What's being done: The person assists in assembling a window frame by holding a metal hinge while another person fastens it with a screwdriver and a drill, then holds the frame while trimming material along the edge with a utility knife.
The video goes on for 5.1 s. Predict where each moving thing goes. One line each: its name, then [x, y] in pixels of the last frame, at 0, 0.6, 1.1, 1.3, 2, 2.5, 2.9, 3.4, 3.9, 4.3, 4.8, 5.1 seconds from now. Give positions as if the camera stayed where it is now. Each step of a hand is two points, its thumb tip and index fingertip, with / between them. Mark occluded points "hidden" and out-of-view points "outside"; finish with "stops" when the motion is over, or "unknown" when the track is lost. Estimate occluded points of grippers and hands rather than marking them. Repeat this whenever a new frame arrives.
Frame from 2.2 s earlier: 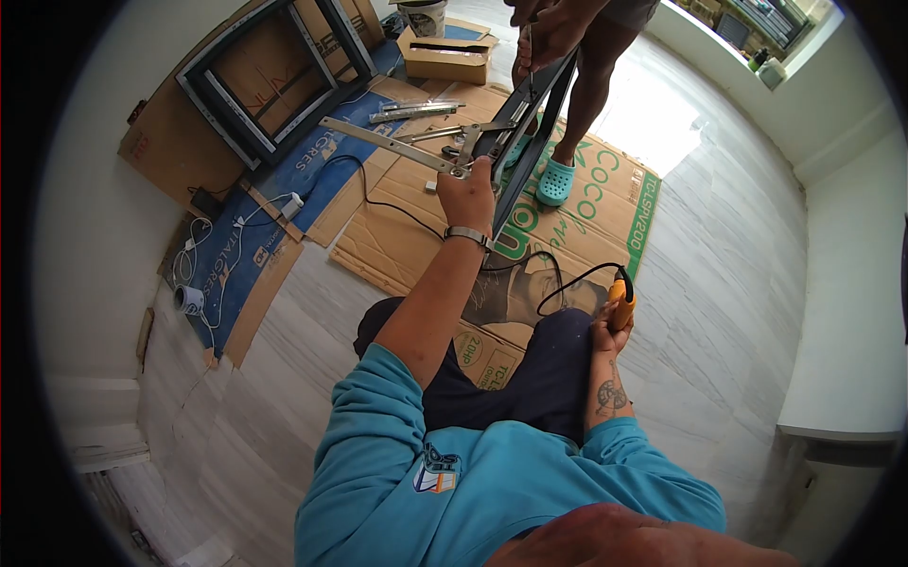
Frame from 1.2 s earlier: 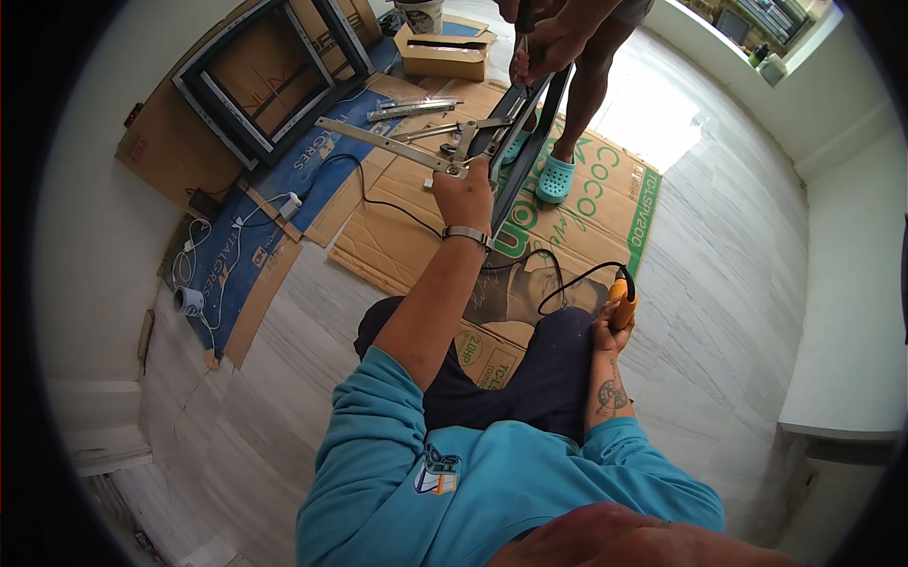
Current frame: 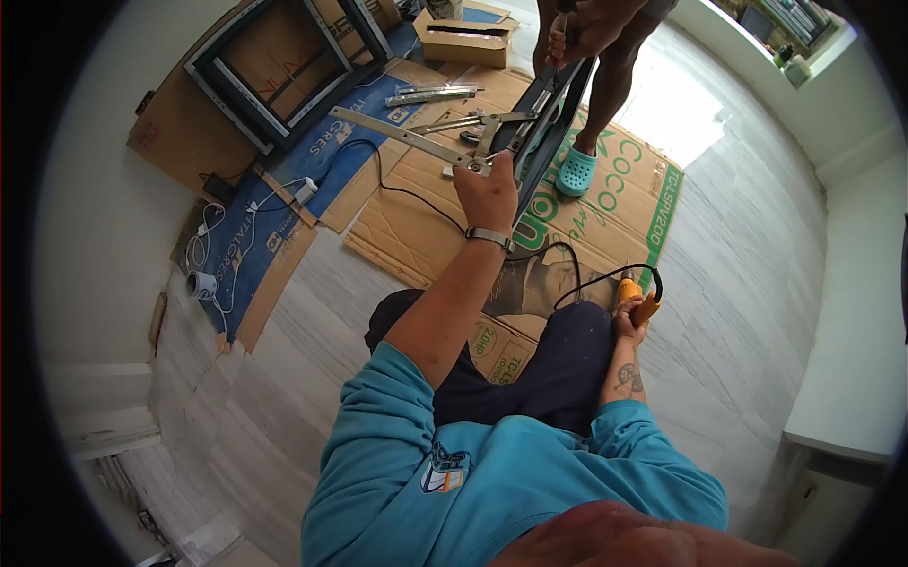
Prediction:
left hand: [505, 153]/[485, 158] [497, 154]/[494, 159] [504, 153]/[495, 155] [503, 152]/[494, 157] [519, 155]/[507, 160] [519, 151]/[504, 161] [512, 153]/[499, 164] [509, 155]/[494, 162] [506, 152]/[495, 172] [506, 151]/[495, 172] [516, 158]/[498, 159] [508, 156]/[493, 159]
right hand: [648, 310]/[637, 293] [648, 340]/[646, 326] [635, 332]/[629, 323] [639, 338]/[633, 328] [627, 339]/[627, 337] stops

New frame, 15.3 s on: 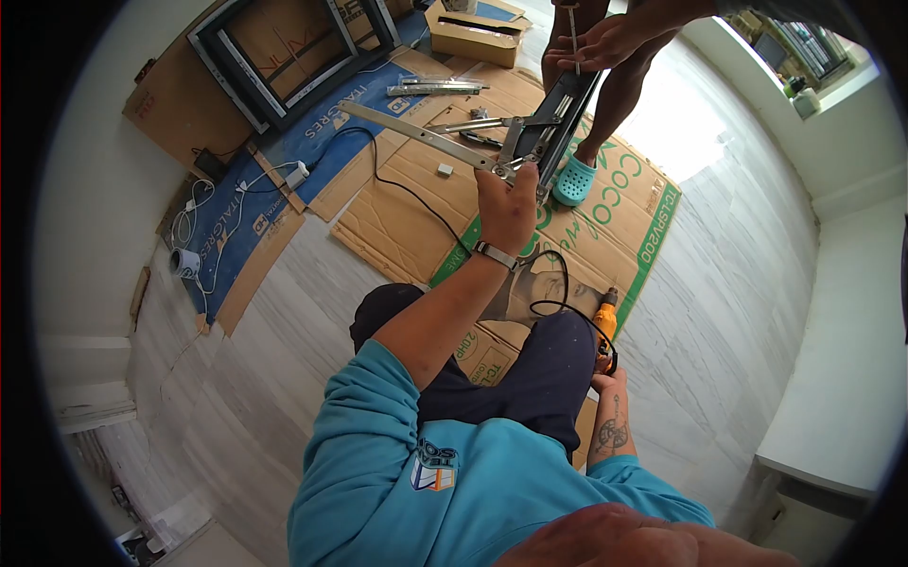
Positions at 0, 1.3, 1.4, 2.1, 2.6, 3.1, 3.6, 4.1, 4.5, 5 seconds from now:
dark window frame with metal hinge: [558, 128] [557, 130] [558, 130] [552, 134] [552, 141] [553, 144] [552, 144] [542, 142] [544, 141] [561, 128]
left hand: [528, 163]/[514, 178] [531, 175]/[511, 182] [531, 174]/[511, 182] [527, 163]/[505, 158] [536, 166]/[519, 174] [536, 174]/[512, 173] [527, 174]/[507, 181] [507, 168]/[492, 181] [513, 173]/[498, 182] [536, 167]/[518, 177]

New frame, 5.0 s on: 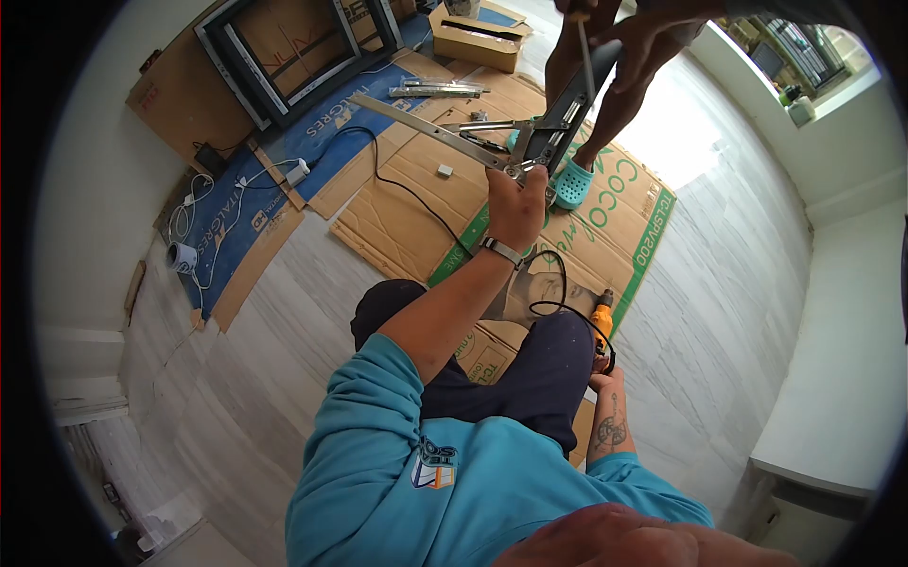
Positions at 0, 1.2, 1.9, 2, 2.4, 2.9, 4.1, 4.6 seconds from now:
dark window frame with metal hinge: [565, 128] [585, 129] [595, 134] [594, 130] [569, 141] stops
left hand: [540, 164]/[522, 174] [547, 140]/[527, 148] [554, 149]/[545, 155] [548, 142]/[539, 150] [563, 160]/[551, 158] [552, 164]/[549, 164] [555, 169]/[551, 169] [556, 170]/[541, 167]

